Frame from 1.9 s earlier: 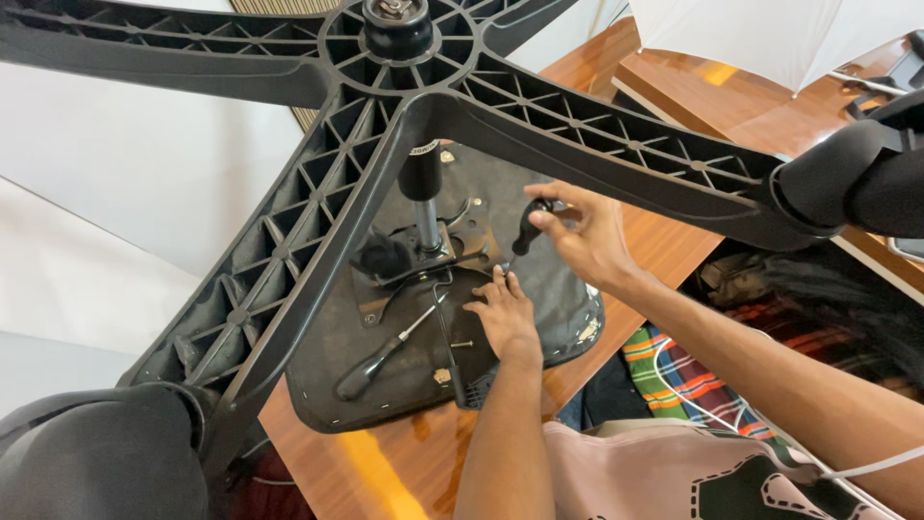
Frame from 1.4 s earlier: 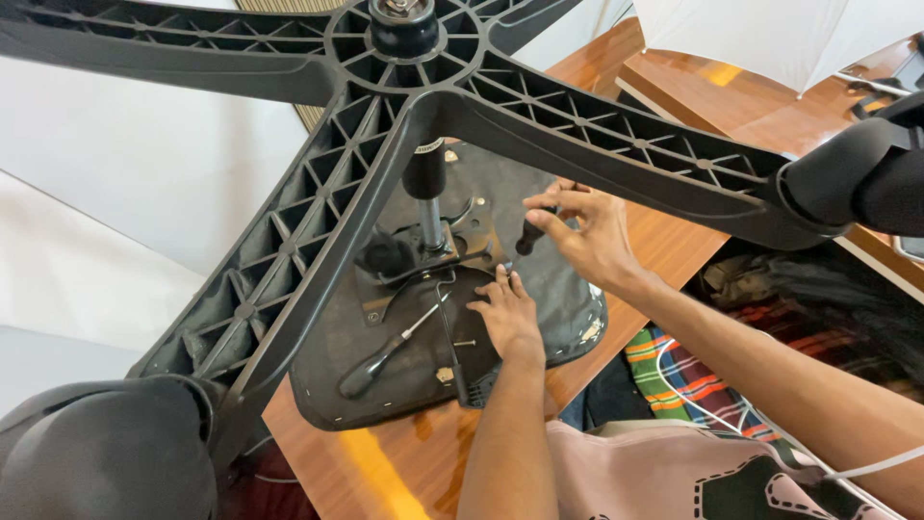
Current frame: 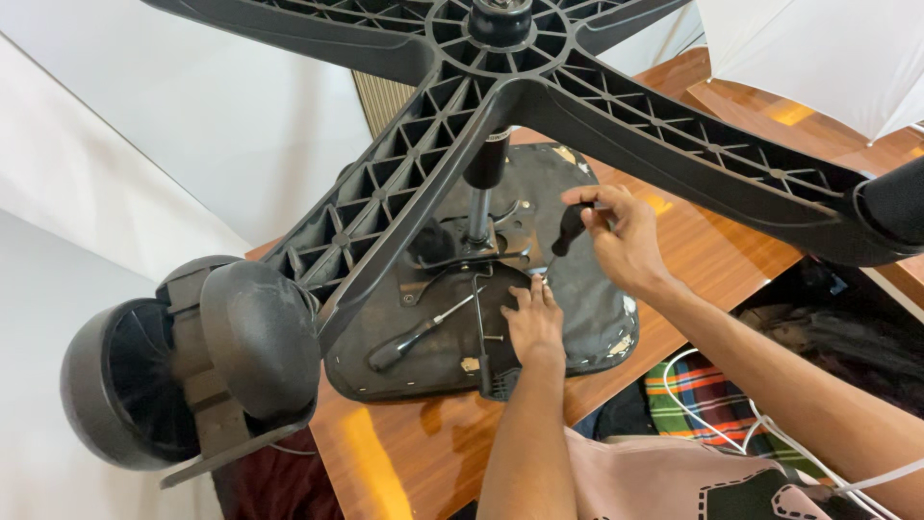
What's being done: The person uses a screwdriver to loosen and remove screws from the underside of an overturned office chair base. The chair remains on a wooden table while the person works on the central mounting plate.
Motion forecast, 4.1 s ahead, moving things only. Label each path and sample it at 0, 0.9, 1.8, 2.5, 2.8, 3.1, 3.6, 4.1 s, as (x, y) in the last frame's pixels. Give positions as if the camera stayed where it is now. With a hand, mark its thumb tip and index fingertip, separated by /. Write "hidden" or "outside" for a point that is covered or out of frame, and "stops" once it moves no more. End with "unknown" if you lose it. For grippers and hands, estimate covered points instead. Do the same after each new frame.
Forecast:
left hand: (543, 311)/(540, 270) (539, 311)/(538, 281) (550, 352)/(536, 291) (555, 361)/(538, 296) (556, 361)/(537, 288) stops
right hand: (584, 215)/(569, 199) (570, 219)/(566, 200) (568, 223)/(565, 207) (587, 223)/(575, 203) (570, 227)/(566, 210) (581, 226)/(562, 206) stops

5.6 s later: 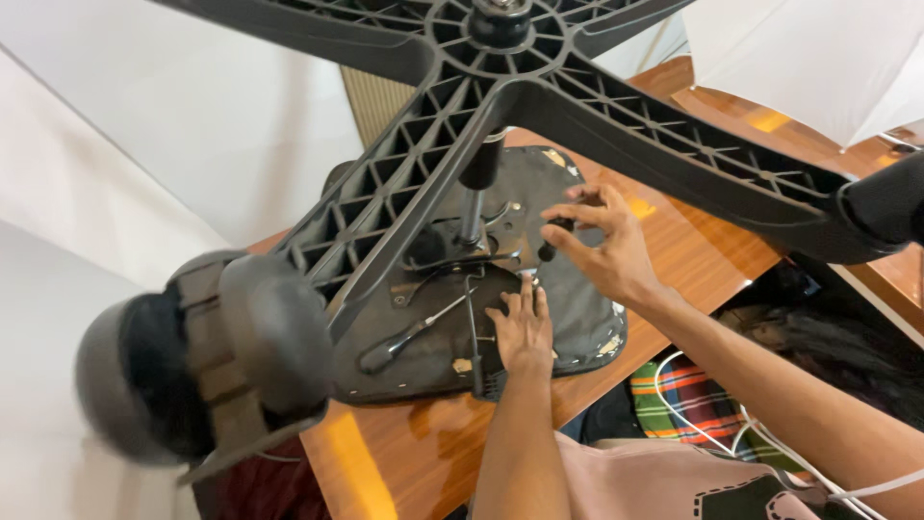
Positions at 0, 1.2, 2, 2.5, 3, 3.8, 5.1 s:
black-handled screwdriver: (550, 247) (564, 242) (572, 233) (565, 238) (564, 237) stops
left hand: (541, 345)/(536, 287) (535, 320)/(541, 287) (548, 345)/(543, 291) (540, 329)/(544, 282) (538, 327)/(541, 285) (545, 347)/(539, 289) (542, 341)/(540, 286)
right hand: (556, 234)/(552, 214) (583, 233)/(577, 207) (586, 219)/(578, 204) (584, 228)/(568, 210) (576, 227)/(559, 209) (578, 231)/(548, 207) (567, 234)/(551, 210)

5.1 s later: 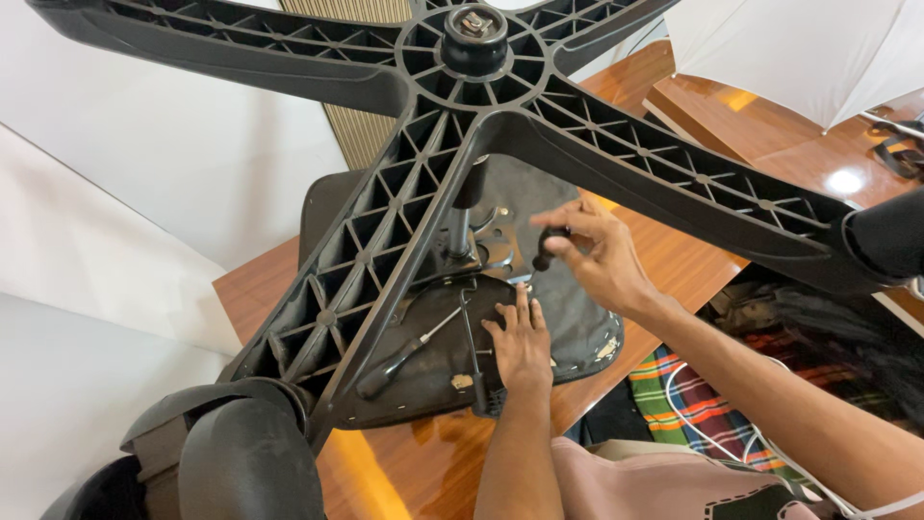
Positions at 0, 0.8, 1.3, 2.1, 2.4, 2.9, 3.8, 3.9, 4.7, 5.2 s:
left hand: (536, 352)/(531, 296) (541, 358)/(531, 300) (530, 330)/(534, 300) (542, 364)/(534, 309) (532, 339)/(533, 301) (534, 338)/(535, 301) (532, 359)/(532, 314) (532, 358)/(533, 315) (537, 355)/(527, 301) (529, 340)/(528, 298)
right hand: (555, 249)/(537, 225) (557, 239)/(543, 221) (560, 232)/(549, 214) (578, 235)/(555, 214) (561, 237)/(552, 210) (561, 234)/(551, 213) (563, 239)/(551, 219) (561, 239)/(550, 215) (568, 245)/(549, 225) (570, 239)/(551, 222)

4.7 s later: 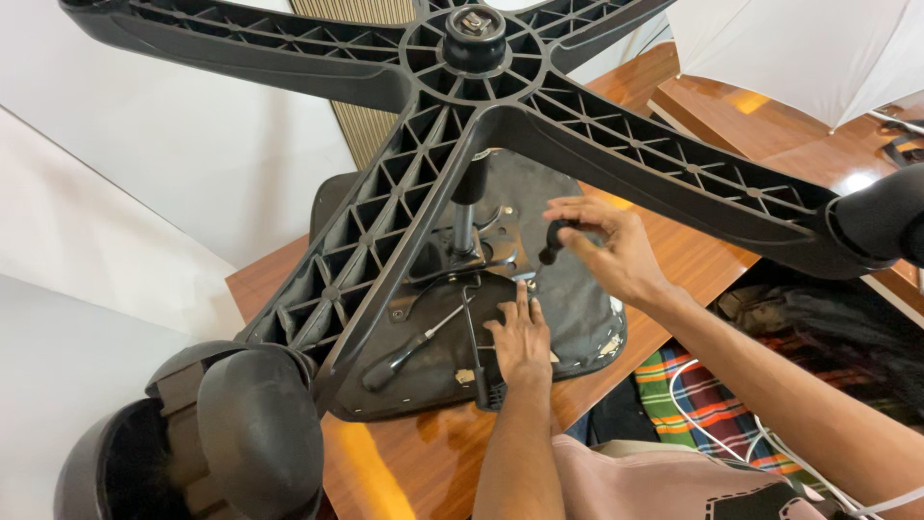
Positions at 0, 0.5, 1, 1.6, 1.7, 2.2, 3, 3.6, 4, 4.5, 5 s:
black-handled screwdriver: (552, 248) (549, 251) (543, 253) (540, 256) (542, 256) (545, 250) (566, 251) (565, 251) (567, 251) (578, 248) (575, 251)
left hand: (540, 351)/(531, 298) (533, 336)/(531, 295) (531, 336)/(531, 297) (533, 335)/(533, 297) (534, 335)/(534, 298) (531, 335)/(533, 298) (534, 340)/(539, 295) (535, 339)/(541, 297) (533, 336)/(541, 298) (547, 353)/(543, 308) (540, 322)/(526, 283)
right hand: (569, 240)/(550, 220) (570, 234)/(552, 217) (558, 240)/(541, 221) (545, 243)/(537, 224) (546, 242)/(537, 221) (550, 238)/(539, 219) (557, 241)/(566, 214) (559, 242)/(572, 219) (562, 242)/(576, 219) (582, 241)/(594, 215) (578, 248)/(590, 217)

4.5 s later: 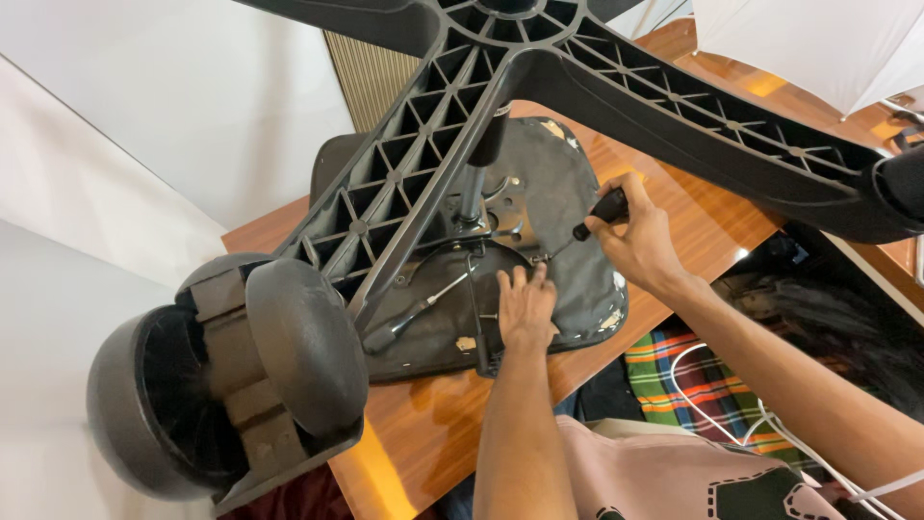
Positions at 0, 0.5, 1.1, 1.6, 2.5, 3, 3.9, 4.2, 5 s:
black-handled screwdriver: (588, 227) (584, 230) (582, 229) (659, 223) (601, 242) (669, 229) (665, 258) hidden hidden
black office chair: (481, 155) (481, 155) (481, 155) (469, 147) (505, 139) (562, 129) (562, 119) (536, 120) (506, 137)
left hand: (549, 334)/(546, 289) (544, 302)/(530, 264) (409, 332)/(388, 335) (367, 341)/(348, 358) (474, 366)/(448, 380) (581, 385)/(573, 387) (552, 282)/(545, 270) (720, 143)/(771, 192) (631, 239)/(618, 241)
right hand: (592, 220)/(606, 193) (588, 227)/(602, 196) (586, 220)/(600, 192) (676, 197)/(699, 170) (638, 227)/(655, 206) (690, 214)/(716, 202) (681, 238)/(702, 240) (652, 230)/(670, 218) (628, 251)/(642, 237)

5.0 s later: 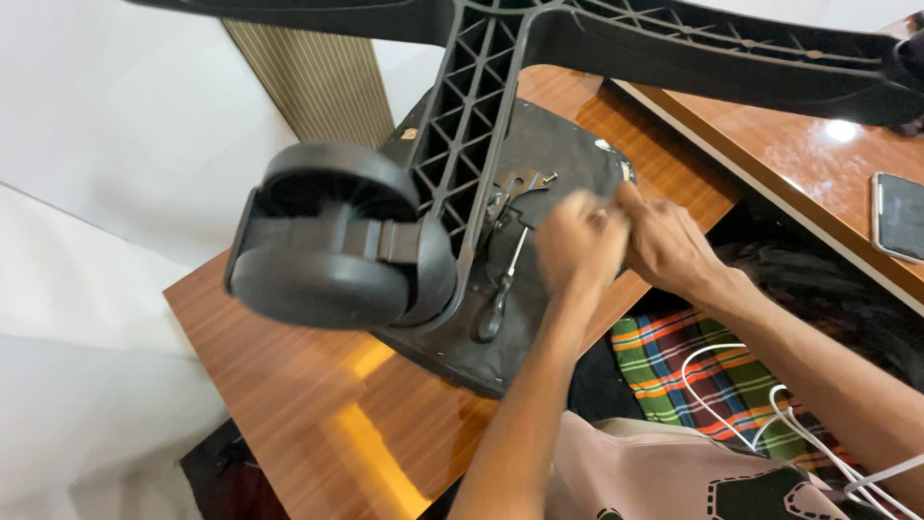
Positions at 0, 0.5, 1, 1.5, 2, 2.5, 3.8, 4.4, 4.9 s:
left hand: (613, 217)/(601, 221) (567, 339)/(573, 279) (570, 340)/(575, 276) (570, 325)/(566, 286) (572, 342)/(563, 287) (572, 325)/(569, 284) (575, 317)/(575, 306) (575, 325)/(573, 308) (568, 330)/(574, 279)
right hand: (612, 229)/(623, 214) (610, 258)/(600, 239) (620, 256)/(610, 235) (625, 256)/(611, 236) (628, 256)/(605, 240) (636, 255)/(611, 239) (606, 247)/(619, 240) (595, 245)/(605, 242) (601, 238)/(622, 235)

